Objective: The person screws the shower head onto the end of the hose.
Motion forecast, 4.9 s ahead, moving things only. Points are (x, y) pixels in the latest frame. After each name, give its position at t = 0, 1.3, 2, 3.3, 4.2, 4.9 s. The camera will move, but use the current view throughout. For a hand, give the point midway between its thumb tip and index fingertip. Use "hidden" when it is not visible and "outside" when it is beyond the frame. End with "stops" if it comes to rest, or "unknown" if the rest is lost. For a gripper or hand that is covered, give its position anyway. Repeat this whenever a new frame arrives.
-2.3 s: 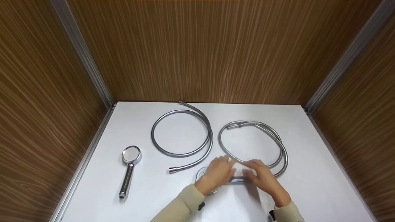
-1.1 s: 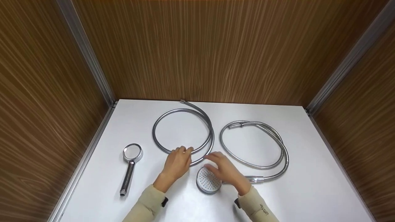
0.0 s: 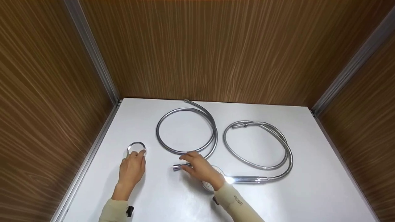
small chrome shower head: (136, 150) (135, 157) (133, 157) stops
left hand: (148, 153) (138, 166) (154, 170) (161, 157) (165, 157) (166, 157)
right hand: (184, 161) (177, 165) (178, 166) (177, 159) (175, 156) (174, 155)

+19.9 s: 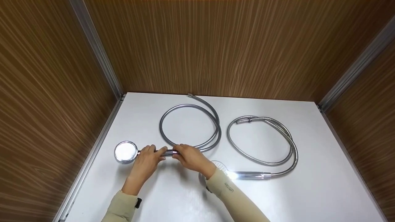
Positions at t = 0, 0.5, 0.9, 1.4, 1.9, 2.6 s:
small chrome shower head: (131, 152) (131, 152) (131, 153) (133, 156) (134, 159) (136, 162)
left hand: (170, 152) (169, 152) (169, 154) (168, 157) (169, 160) (170, 162)
right hand: (176, 152) (176, 152) (175, 154) (178, 158) (178, 161) (178, 163)

